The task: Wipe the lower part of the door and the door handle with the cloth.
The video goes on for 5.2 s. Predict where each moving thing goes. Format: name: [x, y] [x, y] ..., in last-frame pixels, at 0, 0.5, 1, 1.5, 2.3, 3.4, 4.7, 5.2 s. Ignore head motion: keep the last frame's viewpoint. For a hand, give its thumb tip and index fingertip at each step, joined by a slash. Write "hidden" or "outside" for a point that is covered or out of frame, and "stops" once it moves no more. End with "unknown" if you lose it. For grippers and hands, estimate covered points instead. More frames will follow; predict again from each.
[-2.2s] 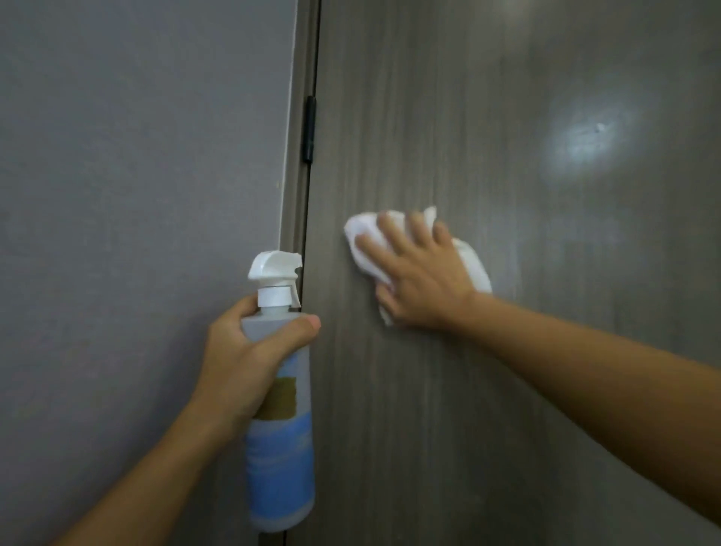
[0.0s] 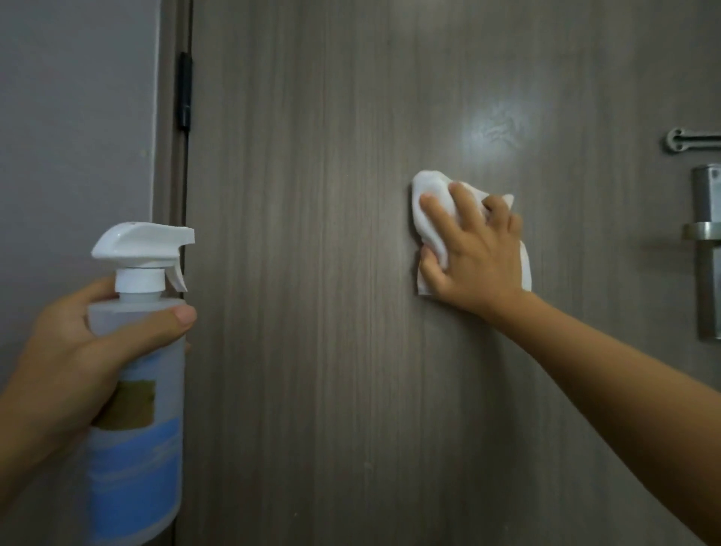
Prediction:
spray bottle with blue label: [137, 394] [177, 388] [311, 400] [400, 394] [536, 382] outside outside outside
white cloth: [469, 236] [443, 309] [540, 249] [492, 344] [600, 331] outside [676, 453] [704, 401]
left hand: [168, 317]/[159, 289] [227, 333]/[221, 305] [355, 337]/[334, 313] [439, 338]/[405, 314] [581, 333]/[531, 309] outside/[657, 480] outside/[640, 518] outside/[630, 514]
right hand: [426, 250]/[430, 200] [402, 331]/[395, 276] [498, 248]/[501, 199] [472, 373]/[446, 323] [571, 355]/[551, 308] [696, 403]/[707, 362] [626, 451]/[637, 404] [655, 398]/[666, 354]

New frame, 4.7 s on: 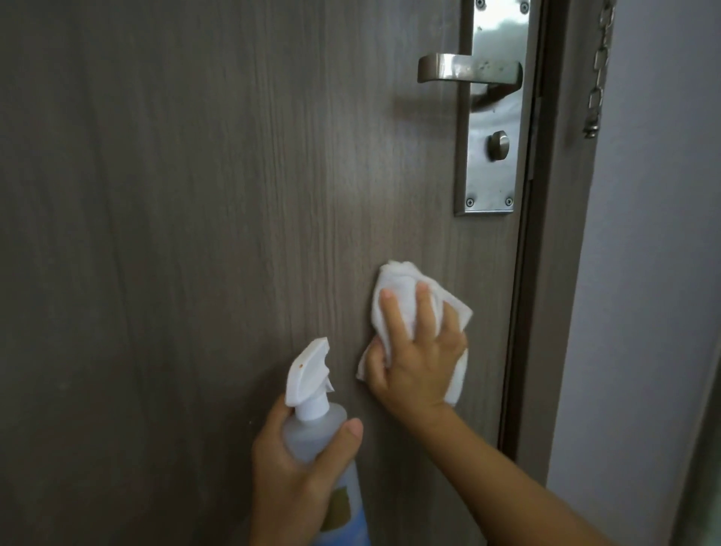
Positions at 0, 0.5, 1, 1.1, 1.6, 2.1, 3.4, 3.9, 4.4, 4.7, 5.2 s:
spray bottle with blue label: [327, 486] [307, 485] [325, 521] [335, 539] outside outside [352, 536] outside outside outside [353, 535]
white cloth: [416, 331] [444, 278] [457, 306] [466, 291] [477, 364] [466, 410] [459, 313] [422, 465] [412, 343] [421, 461] [475, 306]
left hand: [362, 438]/[337, 397] [349, 448]/[320, 395] [372, 478]/[347, 427] [380, 497]/[357, 445] [432, 519]/[406, 481] [404, 523]/[374, 483] [387, 495]/[362, 450] [362, 522]/[337, 469] [359, 505]/[336, 459] [367, 514]/[333, 469] [393, 501]/[367, 452]
right hand: [377, 336]/[388, 288] [406, 281]/[419, 233] [425, 317]/[417, 274] [434, 299]/[436, 255] [450, 372]/[452, 333] [435, 423]/[443, 381] [424, 319]/[439, 274] [386, 481]/[380, 442] [377, 352]/[380, 309] [392, 482]/[377, 448] [448, 303]/[466, 263]

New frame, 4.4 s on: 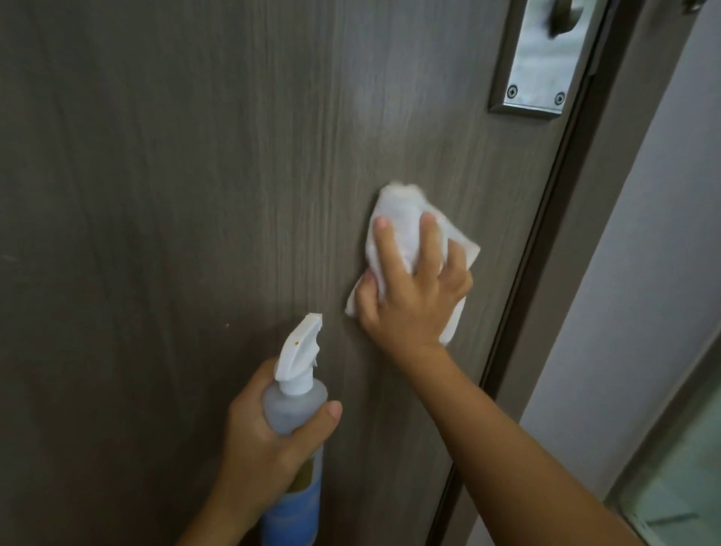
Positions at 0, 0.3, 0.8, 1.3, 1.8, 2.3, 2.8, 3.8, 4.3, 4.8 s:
spray bottle with blue label: [295, 448] [285, 459] [326, 440] [236, 445] [182, 465] [203, 429] [220, 407] [128, 445] [90, 461] [72, 463]
white cloth: [412, 261] [403, 384] [490, 227] [406, 254] [323, 332] [382, 186] [384, 190] [350, 218] [262, 294] [258, 321]
left hand: [334, 413]/[316, 369] [342, 422]/[311, 377] [371, 413]/[349, 365] [282, 397]/[256, 350] [230, 413]/[203, 360] [255, 374]/[234, 329] [270, 360]/[245, 333] [182, 395]/[164, 352] [149, 418]/[124, 373] [136, 423]/[113, 371]
right hand: [372, 267]/[381, 219] [371, 399]/[360, 367] [460, 221]/[491, 174] [365, 254]/[376, 202] [293, 353]/[267, 314] [341, 189]/[349, 126] [342, 191]/[349, 128] [303, 230]/[294, 166] [237, 320]/[191, 272] [226, 350]/[200, 296]

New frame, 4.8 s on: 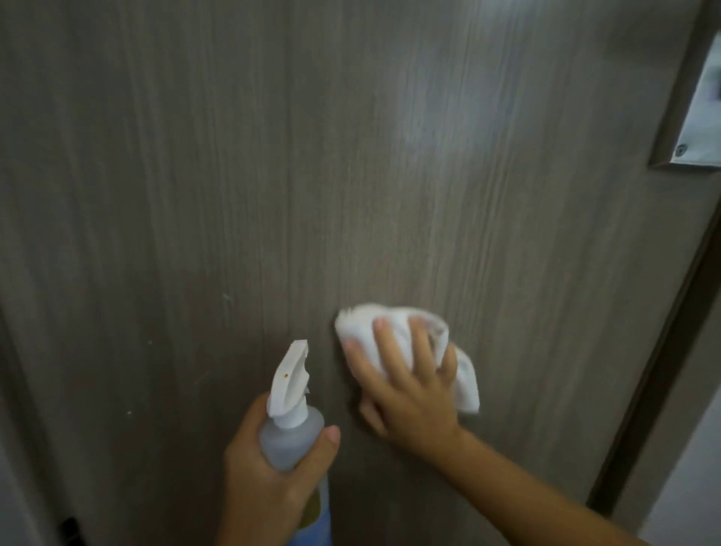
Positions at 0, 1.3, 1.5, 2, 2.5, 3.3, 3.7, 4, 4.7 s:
spray bottle with blue label: [296, 480] [293, 478] [285, 479] [265, 470] [192, 487] [164, 502] [153, 543] outside outside
white cloth: [406, 358] [450, 226] [433, 251] [411, 358] [397, 228] [358, 296] [357, 296] [356, 296] [296, 270]
left hand: [343, 448]/[312, 399] [343, 443]/[308, 384] [329, 447]/[299, 388] [315, 422]/[279, 386] [222, 434]/[198, 397] [198, 451]/[175, 411] [183, 479]/[154, 472] [185, 493]/[145, 480] [121, 482]/[88, 447]
right hand: [371, 383]/[359, 333] [399, 241]/[413, 169] [382, 268]/[391, 201] [377, 378]/[359, 324] [349, 232]/[370, 164] [315, 307]/[311, 248] [314, 306]/[308, 245] [310, 302]/[305, 244] [247, 278]/[240, 215]

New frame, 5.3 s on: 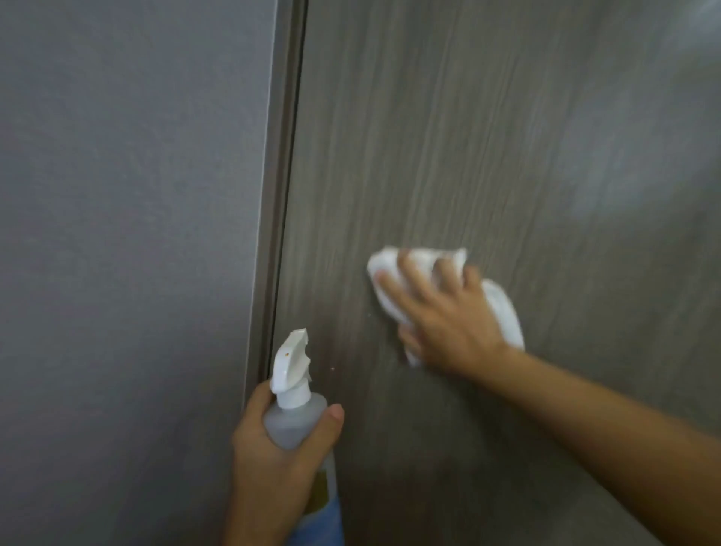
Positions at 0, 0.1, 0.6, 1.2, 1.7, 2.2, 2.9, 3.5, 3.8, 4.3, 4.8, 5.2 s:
spray bottle with blue label: [304, 464] [305, 464] [295, 456] [279, 448] [266, 445] [248, 435] [244, 445] [225, 454] [221, 454] [245, 451] [230, 452] [232, 452]
white cloth: [443, 302] [463, 230] [388, 361] [437, 214] [365, 403] [402, 261] [342, 346] [341, 249] [338, 348] [356, 246] [343, 394] [354, 284]
left hand: [341, 424]/[314, 390] [346, 422]/[315, 391] [331, 417]/[307, 389] [321, 399]/[288, 380] [315, 406]/[272, 383] [285, 409]/[260, 372] [289, 409]/[269, 373] [263, 423]/[253, 381] [264, 419]/[247, 383] [282, 422]/[267, 385] [267, 420]/[251, 385] [266, 427]/[257, 388]
right hand: [407, 322]/[390, 264] [414, 241]/[414, 182] [362, 391]/[339, 337] [394, 224]/[400, 165] [346, 426]/[322, 376] [364, 269]/[358, 217] [313, 368]/[293, 331] [299, 268]/[298, 221] [304, 371]/[286, 331] [313, 245]/[314, 207] [324, 427]/[294, 380] [327, 299]/[313, 248]

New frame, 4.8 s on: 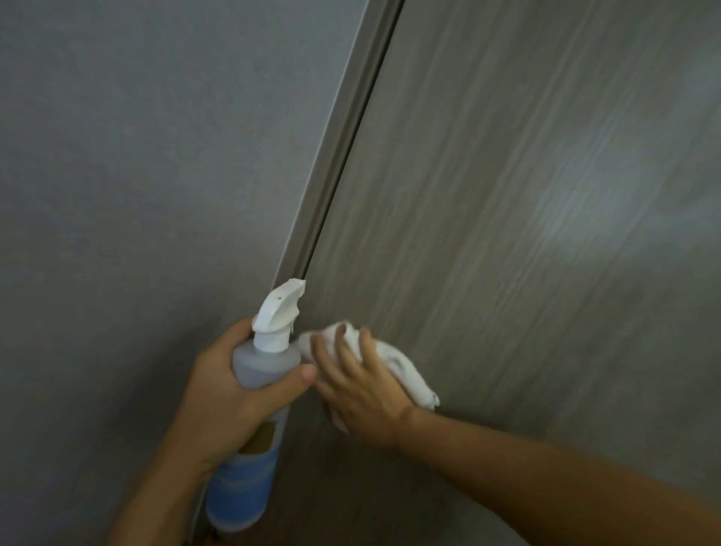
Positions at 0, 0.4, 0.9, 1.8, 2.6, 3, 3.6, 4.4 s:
spray bottle with blue label: [258, 406] [259, 408] [277, 403] [357, 436] [458, 453] [543, 461] [646, 478] outside
white cloth: [364, 369] [413, 247] [431, 199] [604, 258] [679, 327] [686, 420] outside outside
left hand: [307, 376]/[291, 334] [305, 385]/[293, 339] [322, 376]/[307, 340] [393, 407]/[381, 372] [495, 421]/[468, 377] [611, 445]/[533, 377] [716, 459]/[653, 404] outside
right hand: [336, 402]/[314, 344] [379, 258]/[375, 197] [388, 216]/[399, 150] [555, 249]/[595, 186] [625, 313]/[666, 259] [627, 400]/[652, 355] outside outside

